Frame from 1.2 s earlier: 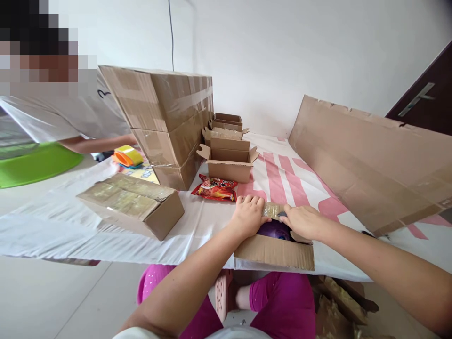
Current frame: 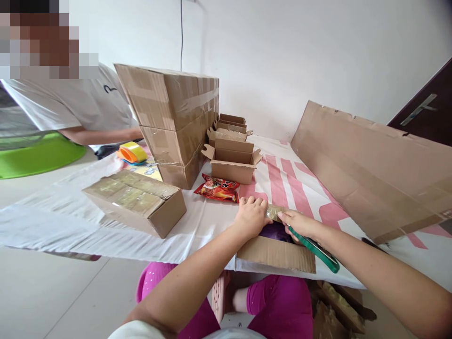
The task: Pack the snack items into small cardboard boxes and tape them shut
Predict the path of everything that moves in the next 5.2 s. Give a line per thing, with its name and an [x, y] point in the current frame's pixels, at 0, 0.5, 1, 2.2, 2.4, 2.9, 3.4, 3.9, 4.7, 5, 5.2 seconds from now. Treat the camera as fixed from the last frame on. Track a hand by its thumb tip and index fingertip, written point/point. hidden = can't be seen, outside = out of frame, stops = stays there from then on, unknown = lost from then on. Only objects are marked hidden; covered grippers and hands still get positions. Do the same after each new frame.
green utility knife: [316, 250] [287, 216] [295, 212] [282, 214] [281, 210] [286, 211] [276, 208] [279, 204] [319, 218] [345, 247] [351, 266]
left hand: [272, 221]/[266, 209] [273, 223]/[266, 210] [273, 223]/[266, 211] [273, 221]/[266, 210] [274, 218]/[266, 209] [271, 218]/[266, 210] [269, 215]/[266, 209] [268, 216]/[266, 209] [266, 217]/[271, 205] [267, 213]/[266, 219] [267, 213]/[267, 219]
right hand: [274, 209]/[281, 222] [282, 223]/[280, 216] [280, 215]/[276, 215] [276, 217]/[276, 213] [276, 213]/[277, 211] [278, 213]/[273, 212] [278, 210]/[274, 209] [276, 207]/[274, 207] [298, 193]/[296, 192] [326, 217]/[325, 215] [338, 233]/[337, 231]

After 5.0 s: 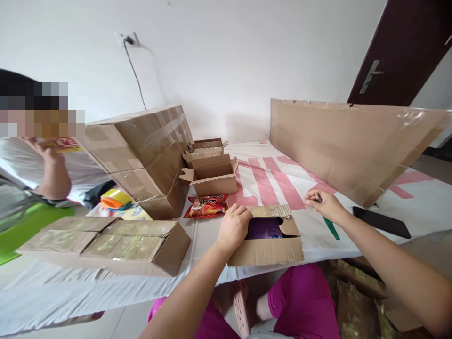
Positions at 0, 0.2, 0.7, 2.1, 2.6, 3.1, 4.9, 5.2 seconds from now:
green utility knife: [328, 222] [334, 238] hidden [285, 304] [287, 302] [332, 223] [335, 218] [335, 218]
left hand: [249, 215]/[251, 221] [249, 215]/[251, 220] [276, 305]/[289, 307] [270, 285]/[264, 287] [272, 284]/[269, 288] [276, 282]/[275, 292] [273, 298]/[270, 301] [264, 292]/[260, 293]
right hand: [305, 201]/[305, 199] [318, 212]/[318, 210] [362, 269]/[366, 275] [283, 308]/[265, 282] [275, 295]/[264, 277] [308, 213]/[314, 201] [354, 292]/[355, 291] [345, 276]/[343, 278]

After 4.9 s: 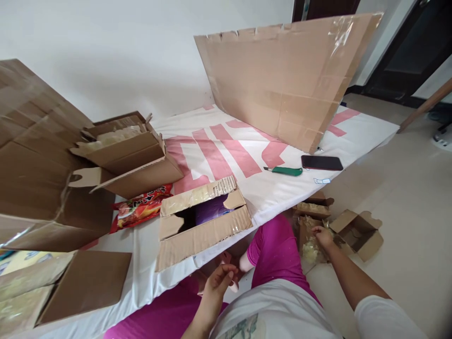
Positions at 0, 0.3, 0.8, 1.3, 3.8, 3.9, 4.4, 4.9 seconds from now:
small cardboard box with creased flaps: [203, 220] [203, 220] [203, 220] [203, 215] [98, 257] [98, 257] [98, 257] [153, 227]
purple soft pack: [210, 211] [210, 211] [210, 211] [210, 211] [211, 185] [173, 147] [185, 152] [218, 185]
left hand: [236, 270]/[237, 269] [224, 270]/[225, 269] [157, 230]/[161, 225] [211, 240]/[202, 224] [154, 265]/[100, 213] [97, 195]/[72, 162] [170, 184]/[138, 168] [165, 249]/[162, 250]
right hand: [309, 224]/[309, 222] [301, 215]/[300, 217] [284, 201]/[284, 207] [201, 218]/[199, 218] [237, 212]/[250, 160] [197, 178]/[202, 115] [188, 149]/[189, 139] [224, 184]/[226, 181]

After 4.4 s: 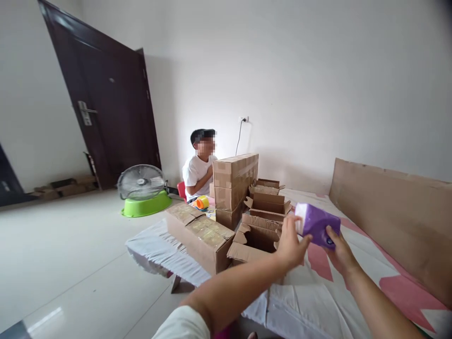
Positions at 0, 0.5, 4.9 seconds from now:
small cardboard box with creased flaps: [256, 243] [260, 250] [258, 206]
purple soft pack: [318, 225] [312, 265] [260, 224]
small open cardboard box: [268, 206] [268, 206] [273, 191]
left hand: [308, 238]/[301, 220] [264, 275]/[254, 274] [289, 274]/[291, 268]
right hand: [325, 226]/[322, 219] [324, 269]/[323, 269] [274, 201]/[272, 204]

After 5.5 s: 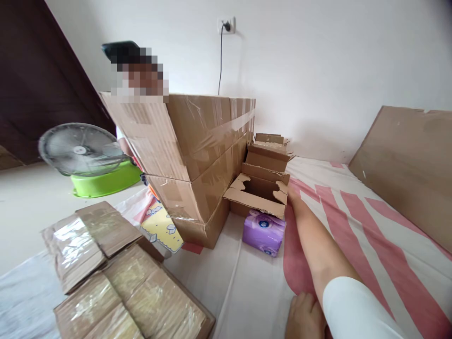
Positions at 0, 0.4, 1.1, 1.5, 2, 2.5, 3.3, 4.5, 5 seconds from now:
left hand: [318, 319]/[324, 318] [324, 331]/[331, 323] outside unknown

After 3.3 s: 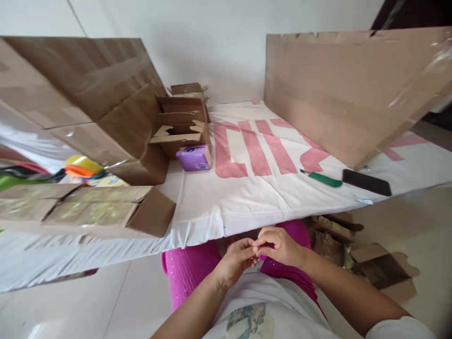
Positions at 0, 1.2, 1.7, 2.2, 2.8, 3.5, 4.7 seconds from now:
green utility knife: [323, 179] [323, 179] [323, 179] [323, 179] [323, 179] [323, 179] [300, 166]
small box with wide yellowish tape: [109, 211] [109, 211] [109, 211] [109, 211] [231, 190] [237, 189] [241, 187]
small box with clear tape strip: [32, 205] [32, 205] [32, 205] [41, 213] [149, 212] [124, 208] [111, 215]
left hand: [259, 246]/[257, 249] [245, 270]/[243, 270] outside/[5, 233] [1, 210]/outside [111, 229]/[97, 230] [138, 230]/[63, 241] [215, 207]/[215, 195]
right hand: [257, 250]/[255, 247] [311, 238]/[310, 242] [252, 250]/[246, 248] [214, 222]/[215, 202] [247, 194]/[255, 170] [256, 206]/[261, 179] [308, 171]/[303, 163]

